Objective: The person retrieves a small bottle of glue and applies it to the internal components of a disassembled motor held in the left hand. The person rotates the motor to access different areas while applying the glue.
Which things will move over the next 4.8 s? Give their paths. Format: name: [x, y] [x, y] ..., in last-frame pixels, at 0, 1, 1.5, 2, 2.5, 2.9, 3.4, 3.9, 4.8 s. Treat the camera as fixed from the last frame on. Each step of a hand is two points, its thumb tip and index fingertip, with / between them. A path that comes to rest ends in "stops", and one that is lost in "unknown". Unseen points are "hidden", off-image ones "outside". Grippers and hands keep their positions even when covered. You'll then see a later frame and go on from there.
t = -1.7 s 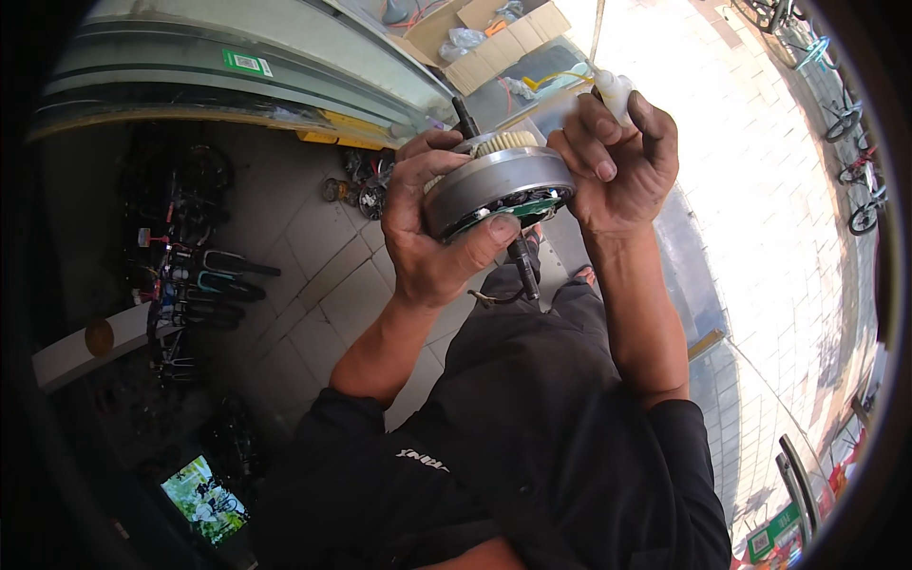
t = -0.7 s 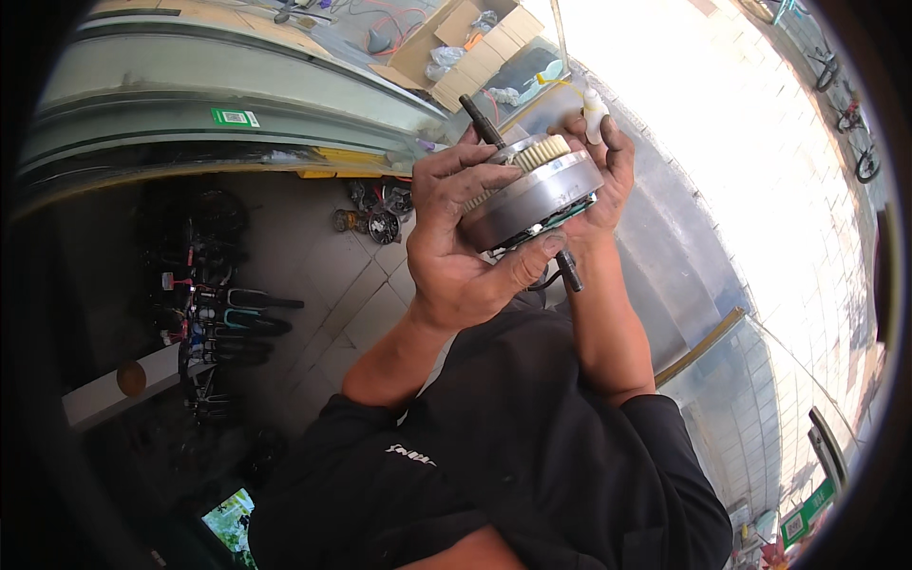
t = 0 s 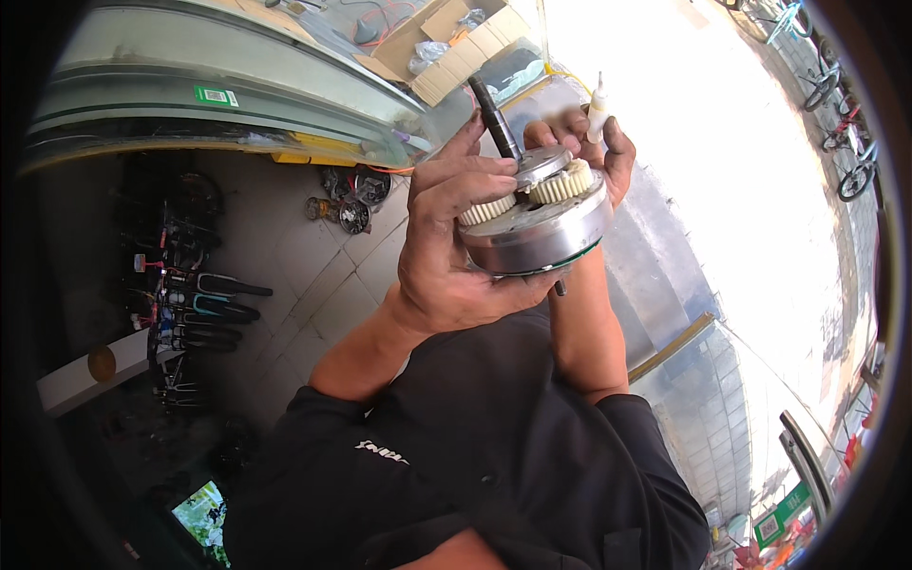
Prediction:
silver hub motor with gears and axle: [533, 221] [498, 204] [481, 214] [480, 210] [469, 205] [475, 203] [480, 198] stops
small white glue bottle: [597, 114] [593, 118] [575, 120] [604, 161] [615, 217] [583, 221] [572, 203] [569, 192] [578, 197]
left hand: [555, 263]/[514, 184] [522, 249]/[439, 129] [510, 267]/[429, 153] [492, 250]/[442, 156] [492, 226]/[454, 157] [494, 217]/[463, 158] [501, 209]/[471, 157] stops
right hand: [625, 124]/[584, 119] [621, 131]/[580, 112] [604, 130]/[569, 109] [635, 168]/[600, 150] [625, 237]/[620, 199] [572, 234]/[598, 202] [557, 214]/[589, 183] [553, 201]/[588, 173] [560, 208]/[597, 181]

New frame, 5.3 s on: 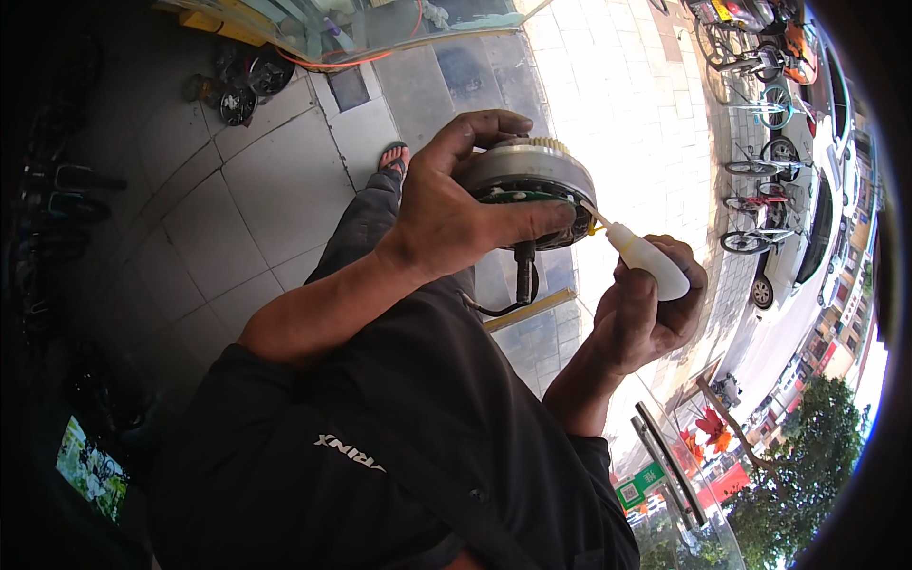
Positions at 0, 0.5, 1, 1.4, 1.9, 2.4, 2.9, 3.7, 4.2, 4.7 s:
silver hub motor with gears and axle: [524, 184] [527, 179] [530, 174] [530, 175] [526, 178] [524, 185] [536, 199] [541, 218] [550, 225] [549, 226]
small white glue bottle: [647, 259] [652, 255] [656, 252] [655, 252] [653, 255] [679, 278] [643, 154] [645, 147] stops
right hand: [642, 271]/[661, 249] [647, 268]/[666, 244] [652, 265]/[669, 240] [647, 259]/[669, 241] [647, 266]/[666, 244] [690, 306]/[683, 263] [652, 175]/[626, 141] [652, 168]/[625, 134] [655, 175]/[634, 131] [656, 172]/[635, 131]

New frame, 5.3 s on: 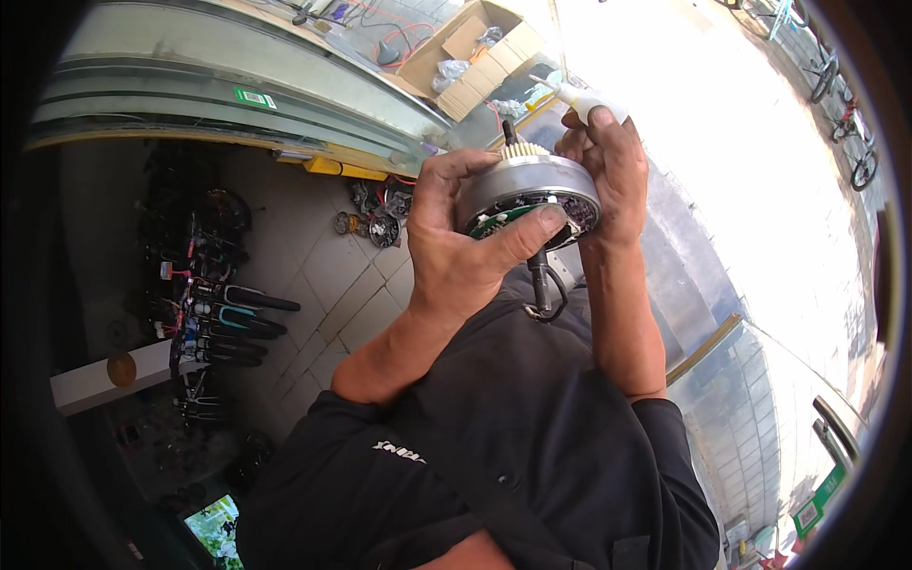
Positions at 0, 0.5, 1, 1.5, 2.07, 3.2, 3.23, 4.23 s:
silver hub motor with gears and axle: [529, 194] [513, 187] [510, 188] [512, 181] [578, 162] [622, 128] [621, 130] [612, 136]
small white glue bottle: [590, 104] [568, 105] [555, 112] [554, 99] [604, 81] [617, 65] [614, 66] [626, 60]
left hand: [553, 219]/[495, 157] [539, 199]/[484, 155] [537, 192]/[485, 159] [538, 189]/[485, 146] [615, 178]/[568, 122] [655, 140]/[647, 86] [655, 141]/[647, 89] [646, 160]/[636, 92]
right hand: [600, 112]/[579, 104] [575, 114]/[557, 113] [569, 118]/[552, 120] [567, 108]/[544, 109] [624, 90]/[589, 90] [637, 72]/[595, 65] [634, 73]/[593, 67] [647, 70]/[607, 58]

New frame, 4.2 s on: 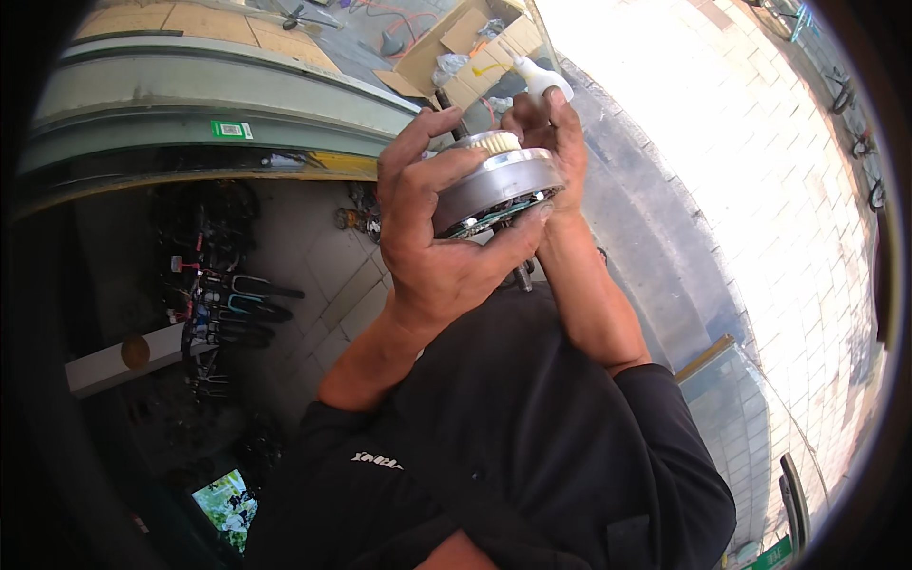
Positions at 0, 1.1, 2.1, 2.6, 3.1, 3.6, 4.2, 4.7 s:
silver hub motor with gears and axle: [497, 185] [483, 190] [498, 183] [497, 185] [483, 191] [476, 193] stops
small white glue bottle: [543, 83] [543, 84] [549, 85] [548, 85] [540, 86] [536, 86] [528, 88] [524, 88]
left hand: [532, 212]/[481, 151] [518, 219]/[453, 156] [532, 201]/[475, 143] [534, 207]/[469, 149] [523, 216]/[451, 156] [512, 220]/[443, 157] [507, 219]/[437, 160] [506, 211]/[433, 152]
right hand: [564, 93]/[524, 81] [562, 97]/[528, 85] [575, 94]/[536, 84] [572, 93]/[534, 84] [564, 99]/[521, 85] [554, 100]/[523, 89] [551, 98]/[515, 95] [542, 98]/[510, 90]

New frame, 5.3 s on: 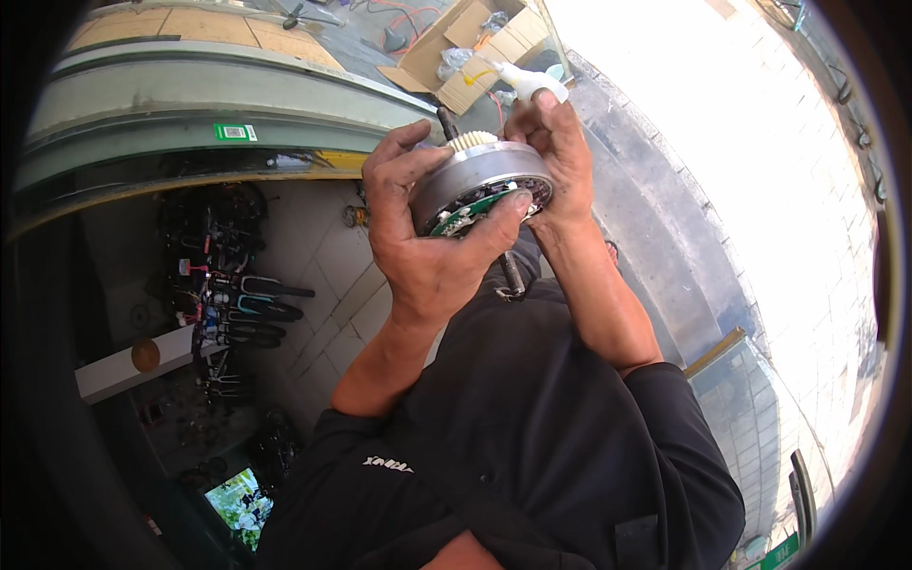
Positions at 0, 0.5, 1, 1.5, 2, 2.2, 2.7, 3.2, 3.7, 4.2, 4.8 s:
silver hub motor with gears and axle: [482, 185] [478, 185] [475, 183] [477, 183] [477, 187] [490, 186] [517, 197] [520, 193] [519, 190] [525, 188] [512, 192]
small white glue bottle: [532, 84] [525, 83] [523, 84] [524, 84] [527, 87] [531, 93] [544, 97] stops
left hand: [518, 205]/[441, 151] [514, 204]/[434, 149] [513, 203]/[431, 146] [510, 203]/[431, 145] [511, 209]/[441, 147] [507, 222]/[468, 141] [517, 241]/[487, 164] [527, 229]/[479, 157] [530, 221]/[479, 155] [539, 215]/[486, 154] [529, 223]/[480, 164]
right hand: [554, 92]/[518, 89] [546, 92]/[507, 82] [541, 94]/[504, 89] [541, 91]/[512, 96] [547, 96]/[511, 100] [554, 100]/[516, 103] [568, 108]/[529, 100] [567, 108]/[529, 105] [561, 110]/[522, 101] [564, 108]/[526, 96] [569, 105]/[526, 94]

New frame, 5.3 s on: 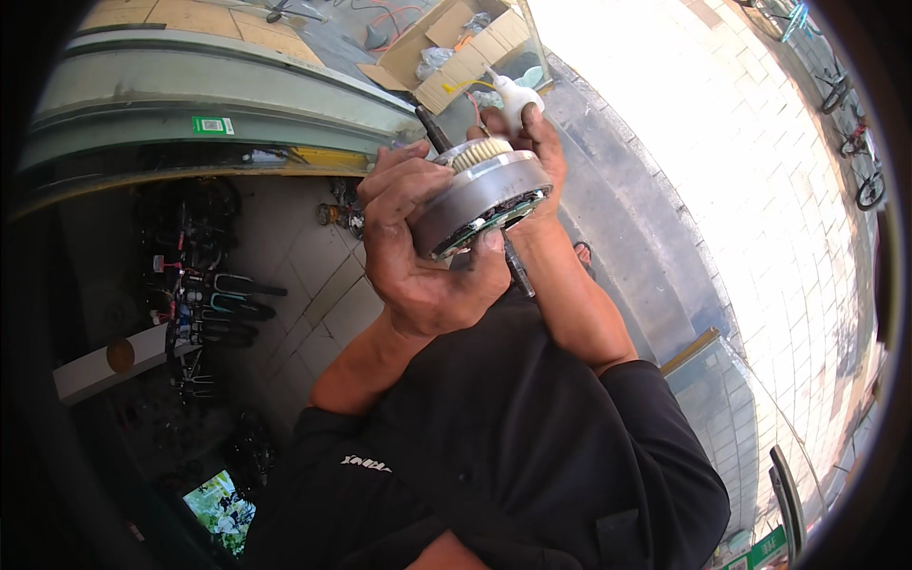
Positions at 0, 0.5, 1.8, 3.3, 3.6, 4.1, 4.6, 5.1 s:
silver hub motor with gears and axle: [480, 198] [456, 221] [455, 225] [509, 181] [509, 179] [503, 182] [495, 186] [493, 190]
left hand: [499, 230]/[439, 172] [494, 246]/[406, 198] [489, 245]/[424, 212] [519, 207]/[486, 139] [520, 204]/[483, 136] [513, 207]/[481, 146] [505, 210]/[469, 152] [501, 216]/[464, 159]
right hand: [543, 108]/[500, 95] [536, 116]/[488, 99] [527, 118]/[484, 105] [540, 112]/[501, 106] [536, 109]/[503, 111] [530, 112]/[499, 119] [528, 115]/[490, 125] [527, 114]/[491, 126]

